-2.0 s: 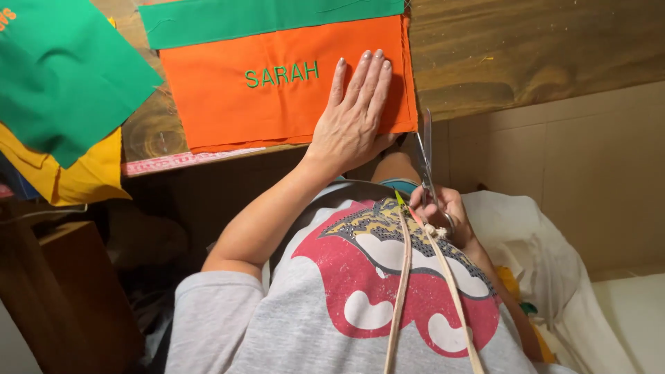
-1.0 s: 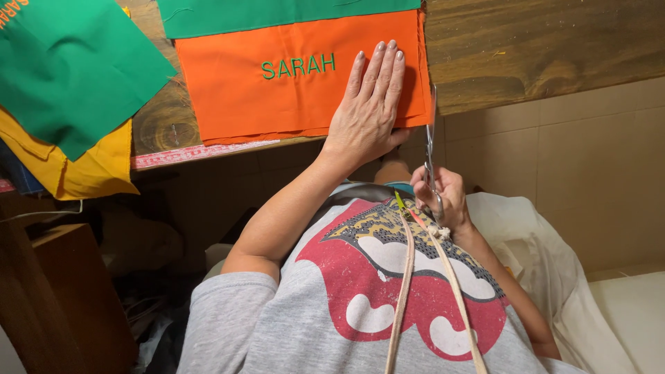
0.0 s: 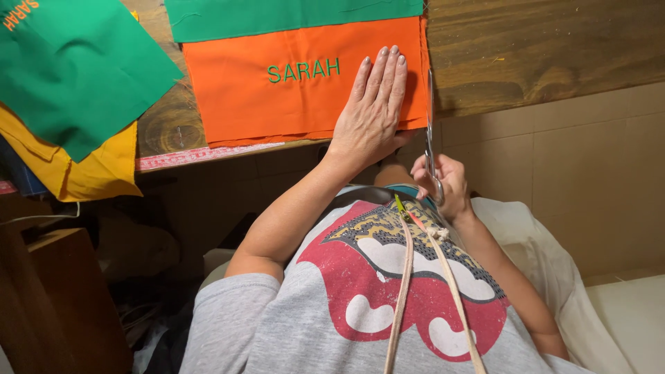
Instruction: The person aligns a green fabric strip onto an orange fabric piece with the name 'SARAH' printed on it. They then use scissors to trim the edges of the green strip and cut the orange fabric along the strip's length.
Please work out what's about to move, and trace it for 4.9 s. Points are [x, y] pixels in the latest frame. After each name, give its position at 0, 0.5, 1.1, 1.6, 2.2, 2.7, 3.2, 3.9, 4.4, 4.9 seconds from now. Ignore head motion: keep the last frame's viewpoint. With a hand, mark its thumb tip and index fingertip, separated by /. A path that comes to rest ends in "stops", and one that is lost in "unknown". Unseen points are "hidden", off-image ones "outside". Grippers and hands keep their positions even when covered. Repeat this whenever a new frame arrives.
metal scissors: [430, 139] [432, 138] [430, 119] [428, 105] [425, 118] [416, 121] [418, 125] [418, 108] [418, 93] [416, 91]
orange SARAH fabric with green band: [306, 65] [306, 65] [306, 65] [306, 65] [308, 65] [310, 63] [306, 57] [304, 56] [301, 53] [299, 53]
left hand: [407, 134]/[404, 60] [408, 127]/[405, 60] [405, 118]/[410, 65] [406, 118]/[409, 66] [392, 15]/outside [402, 20]/[389, 4] [405, 10]/outside [405, 7]/outside [403, 4]/outside [408, 1]/outside
right hand: [417, 171]/[415, 173] [415, 166]/[423, 173] [411, 149]/[420, 155] [411, 131]/[414, 137] [411, 142]/[409, 151] [396, 147]/[393, 140] [401, 158]/[403, 151] [396, 138]/[400, 130] [396, 127]/[401, 123] [397, 125]/[396, 112]

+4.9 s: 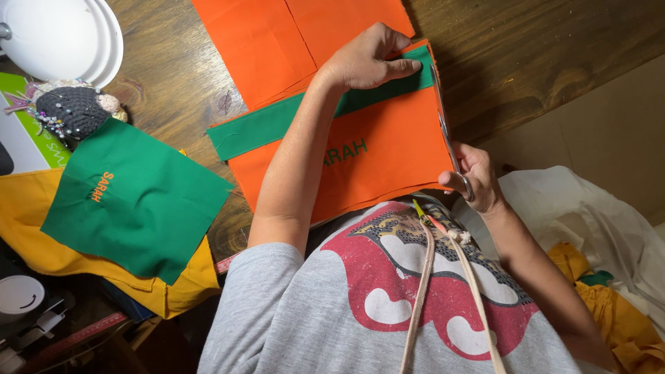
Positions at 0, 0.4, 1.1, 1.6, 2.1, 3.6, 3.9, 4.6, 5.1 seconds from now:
metal scissors: [448, 137] [449, 135] [448, 130] [448, 133] [447, 133] [444, 125] [445, 126] [442, 111] [437, 105]
left hand: [419, 66]/[395, 70] [418, 65]/[398, 70] [407, 68]/[410, 49] [412, 69]/[412, 55] [393, 69]/[409, 70] [393, 72]/[407, 75] [395, 73]/[409, 78] [399, 75]/[411, 80] [396, 79]/[409, 84]
right hand: [442, 175]/[432, 156] [435, 175]/[435, 163] [438, 170]/[435, 156] [439, 171]/[434, 156] [442, 176]/[431, 147] [427, 169]/[452, 165] [427, 171]/[463, 170] [425, 160]/[455, 158] [420, 154]/[456, 152]

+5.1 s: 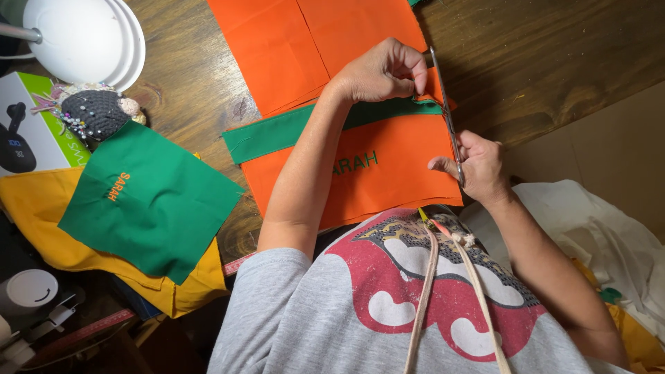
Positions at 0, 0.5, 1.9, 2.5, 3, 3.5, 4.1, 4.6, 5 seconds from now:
metal scissors: [448, 116] [473, 104] [430, 33] [443, 7] [431, 11] [425, 40] [418, 71] [409, 69] [416, 53]
orange SARAH fabric with green band: [344, 151] [346, 151] [353, 154] [348, 148] [347, 147] [347, 144] [359, 153] [347, 157] [341, 156]
left hand: [408, 89]/[421, 95] [420, 87]/[427, 83] [351, 160]/[301, 132] [318, 152]/[259, 145] [321, 154]/[258, 141] [310, 158]/[303, 175] [430, 184]/[419, 175] [416, 183]/[419, 184] [398, 198]/[384, 210]
right hand: [429, 164]/[465, 163] [444, 141]/[463, 143] [428, 80]/[444, 52] [430, 66]/[449, 41] [428, 62]/[444, 39] [431, 76]/[442, 53] [439, 94]/[443, 75] [429, 91]/[436, 73] [436, 84]/[437, 60]

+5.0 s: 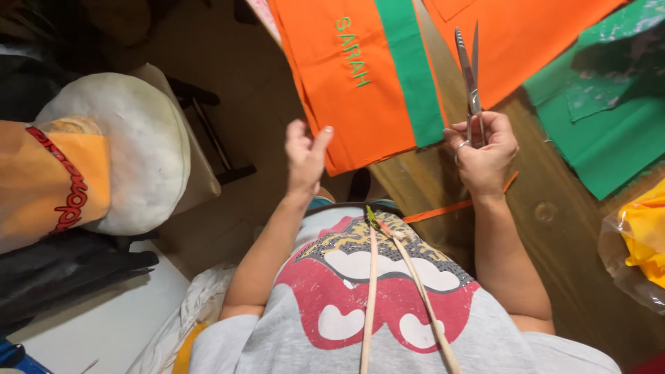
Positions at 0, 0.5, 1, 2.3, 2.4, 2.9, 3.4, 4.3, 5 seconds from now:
metal scissors: [474, 98] [464, 97] [467, 97] [479, 98] [458, 129] [370, 192] [363, 177] [470, 50] [458, 30]
orange SARAH fabric with green band: [362, 54] [359, 55] [359, 60] [371, 72] [371, 73] [373, 77] [370, 74] [369, 63] [365, 46]
left hand: [329, 128]/[312, 119] [316, 115]/[307, 110] [320, 118]/[318, 120] [338, 146]/[342, 149] [336, 149]/[341, 153] [345, 154]/[347, 157] [347, 155]/[348, 156] [391, 111]/[360, 59] [410, 95]/[372, 49]
right hand: [447, 130]/[469, 121] [439, 133]/[458, 124] [444, 134]/[462, 124] [448, 131]/[458, 125] [444, 173]/[454, 186] [373, 222]/[370, 227] [364, 202]/[365, 210] [454, 89]/[471, 65] [445, 72]/[461, 57]

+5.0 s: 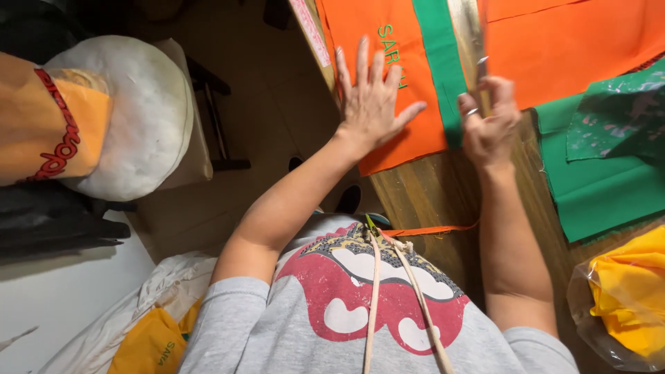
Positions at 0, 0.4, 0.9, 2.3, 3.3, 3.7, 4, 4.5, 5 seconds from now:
metal scissors: [482, 60] [449, 83] [465, 78] [401, 200] [398, 196] [395, 185] [392, 181] [388, 168] [387, 164]
orange SARAH fabric with green band: [395, 57] [391, 57] [400, 58] [414, 98] [411, 92] [411, 84] [409, 83] stops
left hand: [427, 110]/[401, 62] [413, 77]/[389, 25] [376, 79]/[346, 30] [381, 167]/[382, 171] [381, 166]/[381, 172] [382, 168]/[382, 172] stops
right hand: [463, 96]/[480, 86] [448, 107]/[456, 88] [454, 112]/[469, 106] [399, 229]/[400, 236] [392, 225]/[398, 229] [388, 212]/[394, 221] [387, 212]/[394, 220] [382, 194]/[388, 207] [384, 188]/[388, 202]

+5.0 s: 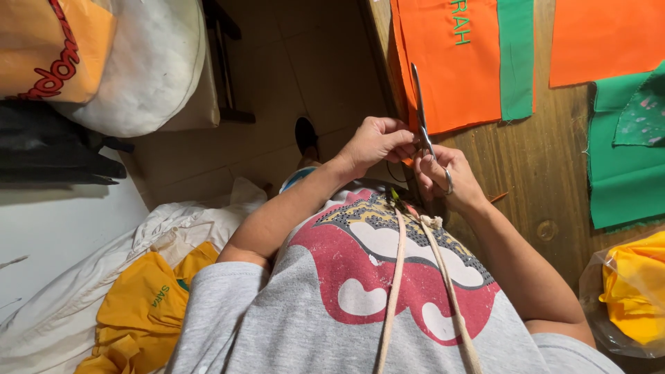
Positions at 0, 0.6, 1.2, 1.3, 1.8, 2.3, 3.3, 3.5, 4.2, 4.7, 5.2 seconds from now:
metal scissors: [424, 129] [419, 122] [418, 124] [419, 123] [419, 118] [421, 112] [418, 105] [416, 104] [412, 90] [411, 84] [409, 79]
orange SARAH fabric with green band: [465, 34] [463, 34] [462, 36] [462, 37] [462, 38] [464, 34] [461, 31] stops
left hand: [417, 137]/[415, 142] [412, 141]/[412, 143] [414, 143]/[414, 145] [413, 142]/[413, 145] [412, 144]/[412, 149] [409, 146]/[410, 151] [410, 151]/[410, 155] [410, 151]/[411, 156] [414, 148]/[413, 157] [411, 155]/[410, 166] [412, 156]/[410, 169]
right hand: [418, 154]/[417, 170] [412, 149]/[414, 162] [416, 148]/[414, 166] [414, 148]/[414, 167] [417, 140]/[415, 162] [414, 136]/[418, 158] [413, 130]/[419, 150] [411, 130]/[418, 149] [411, 111]/[410, 135] [410, 103]/[407, 127] [409, 98]/[404, 124]

